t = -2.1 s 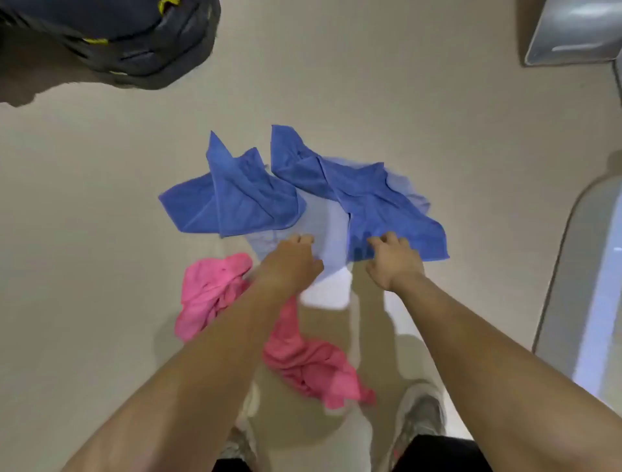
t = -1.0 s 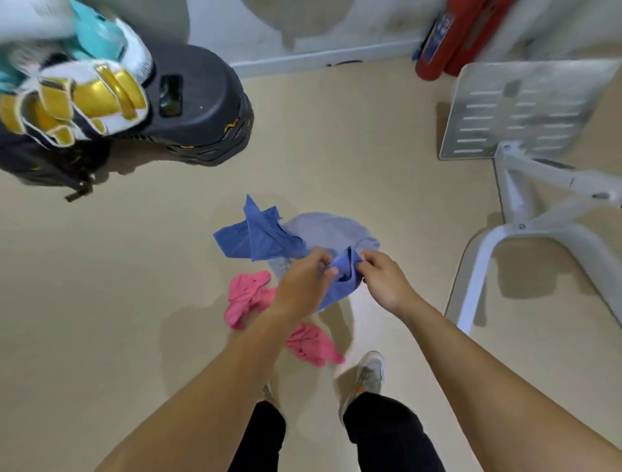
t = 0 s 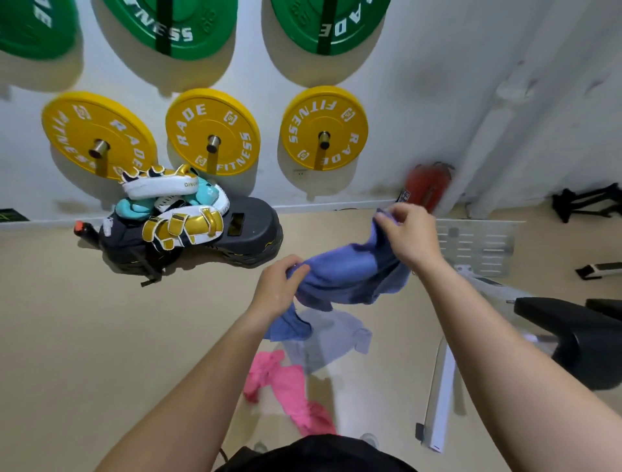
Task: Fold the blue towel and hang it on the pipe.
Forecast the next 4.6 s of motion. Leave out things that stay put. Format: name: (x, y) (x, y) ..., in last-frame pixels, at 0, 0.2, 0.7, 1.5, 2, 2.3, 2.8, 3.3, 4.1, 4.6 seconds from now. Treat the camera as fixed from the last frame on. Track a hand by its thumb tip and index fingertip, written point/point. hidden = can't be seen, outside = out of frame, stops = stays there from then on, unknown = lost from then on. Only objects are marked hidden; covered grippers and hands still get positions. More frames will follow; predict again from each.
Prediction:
blue towel: (355, 272) (332, 286) (316, 294) (328, 293) (340, 280) (344, 268) (330, 318) (330, 318) (321, 325) (333, 295)
left hand: (305, 268)/(305, 277) (320, 253)/(322, 254) (307, 262)/(306, 270) (314, 252)/(318, 253) (297, 294)/(297, 297) (272, 277)/(277, 274) (321, 284)/(322, 288) (317, 295)/(326, 286) (315, 274)/(316, 278) (316, 283)/(316, 278)
right hand: (378, 213)/(385, 228) (334, 249)/(328, 237) (320, 252)/(321, 257) (323, 265)/(317, 258) (334, 241)/(329, 246) (369, 228)/(365, 235) (354, 269)/(356, 273) (336, 290)/(330, 287) (327, 283)/(325, 281) (335, 252)/(329, 255)

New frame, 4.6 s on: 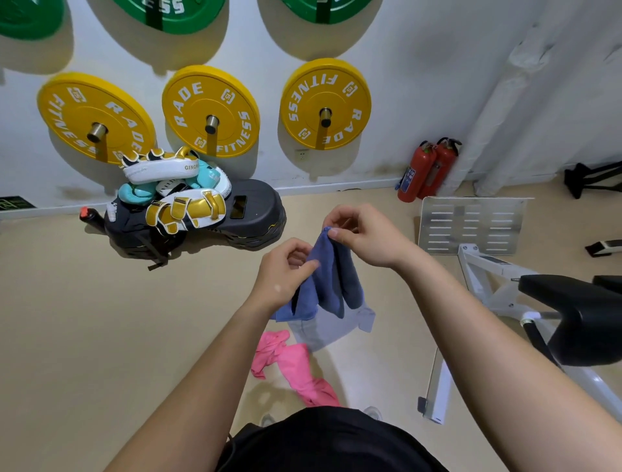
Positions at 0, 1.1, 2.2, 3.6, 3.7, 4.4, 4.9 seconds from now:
blue towel: (332, 274) (305, 257) (315, 263) (303, 277) (313, 268) (301, 247) (320, 216)
left hand: (315, 262)/(314, 257) (230, 228)/(229, 219) (302, 246)/(300, 246) (258, 251)/(265, 243) (264, 247)/(272, 240) (296, 246)/(284, 226) (267, 267)/(270, 265)
right hand: (332, 230)/(326, 233) (385, 221)/(379, 220) (333, 247)/(334, 245) (331, 260)/(324, 252) (340, 249)/(326, 229) (281, 192)/(277, 196) (359, 137)/(363, 149)

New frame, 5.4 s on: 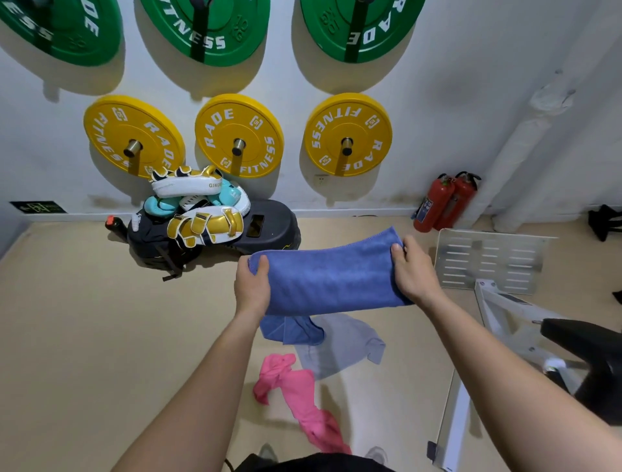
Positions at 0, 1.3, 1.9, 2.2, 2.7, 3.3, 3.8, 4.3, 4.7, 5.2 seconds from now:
blue towel: (332, 278) (325, 295) (323, 295) (313, 308) (309, 293) (326, 269) (462, 184) (556, 105) (567, 88) (573, 92)
left hand: (261, 256)/(262, 260) (319, 266)/(319, 281) (318, 282)/(324, 277) (304, 275)/(305, 280) (282, 267)/(277, 279) (311, 255)/(303, 259) (447, 166)/(436, 171) (541, 84)/(534, 94) (552, 77)/(555, 77) (557, 86)/(557, 84)
right hand: (398, 245)/(399, 259) (331, 283)/(331, 281) (341, 302)/(345, 273) (334, 325)/(338, 316) (328, 270)/(339, 278) (340, 252)/(354, 259) (482, 176)/(483, 179) (580, 97)/(580, 97) (589, 82)/(588, 83) (590, 91)/(591, 91)

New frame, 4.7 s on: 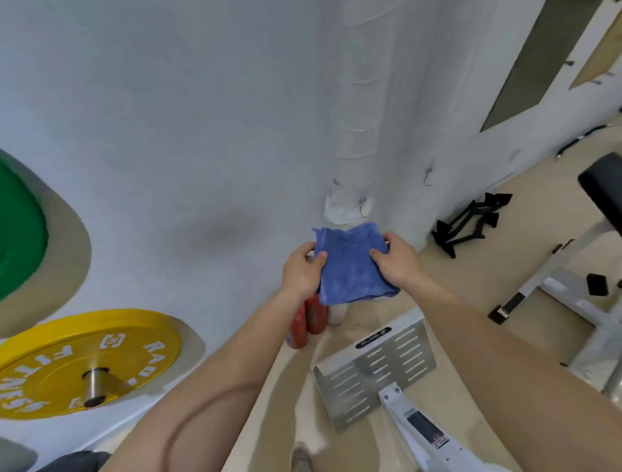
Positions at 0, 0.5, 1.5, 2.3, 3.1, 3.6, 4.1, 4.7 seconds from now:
blue towel: (351, 264) (365, 205) (367, 209) (372, 212) (368, 212) (365, 214) (369, 215) (372, 209)
left hand: (324, 254)/(328, 251) (343, 208)/(342, 206) (350, 211)/(342, 213) (352, 208)/(354, 207) (361, 229)/(355, 215) (358, 232)/(353, 217) (360, 214)/(356, 210) (359, 210)/(354, 204)
right hand: (375, 249)/(375, 245) (381, 200)/(382, 199) (369, 197)/(372, 202) (372, 202)/(371, 201) (375, 228)/(370, 206) (368, 229)/(369, 209) (373, 216)/(369, 206) (379, 205)/(374, 192)

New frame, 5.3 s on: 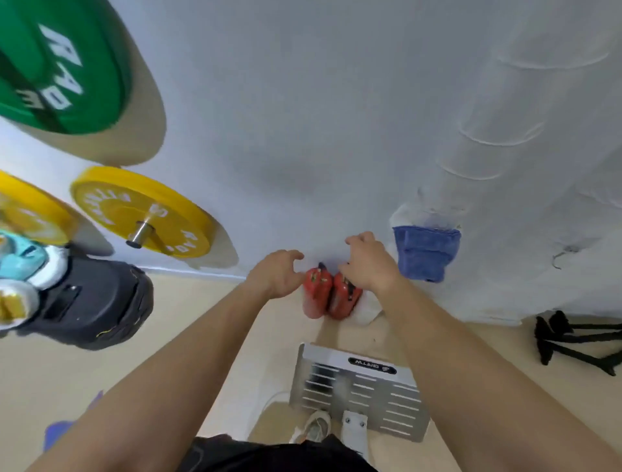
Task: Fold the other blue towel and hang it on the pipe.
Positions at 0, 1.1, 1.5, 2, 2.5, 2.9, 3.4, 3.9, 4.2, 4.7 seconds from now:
blue towel: (60, 431) (60, 431) (60, 431) (71, 451) (60, 455) outside outside outside outside (5, 431)
left hand: (304, 274)/(301, 254) outside outside (61, 469)/(54, 463) (53, 468)/outside outside outside outside outside outside
right hand: (340, 263)/(348, 241) outside outside/(4, 441) (74, 435)/(70, 436) (66, 436)/(66, 438) outside outside outside outside (0, 396)/outside

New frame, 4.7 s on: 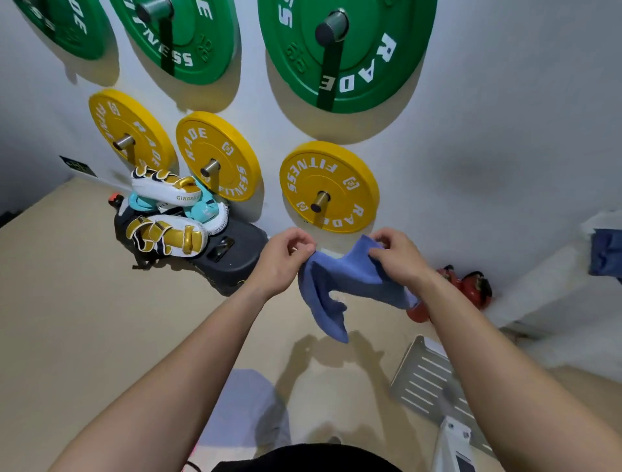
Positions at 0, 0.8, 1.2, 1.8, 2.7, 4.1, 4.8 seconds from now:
blue towel: (348, 279) (339, 288) (338, 279) (370, 282) (362, 292) (356, 291) (353, 297)
left hand: (311, 246)/(314, 248) (316, 278)/(305, 285) (333, 251)/(331, 255) (341, 261)/(336, 268) (323, 252)/(326, 255) (341, 257)/(341, 253) (334, 260)/(337, 261)
right hand: (373, 250)/(367, 249) (347, 221)/(349, 227) (378, 241)/(379, 247) (369, 226)/(368, 229) (381, 247)/(374, 233) (391, 260)/(395, 263) (370, 265)/(369, 264)

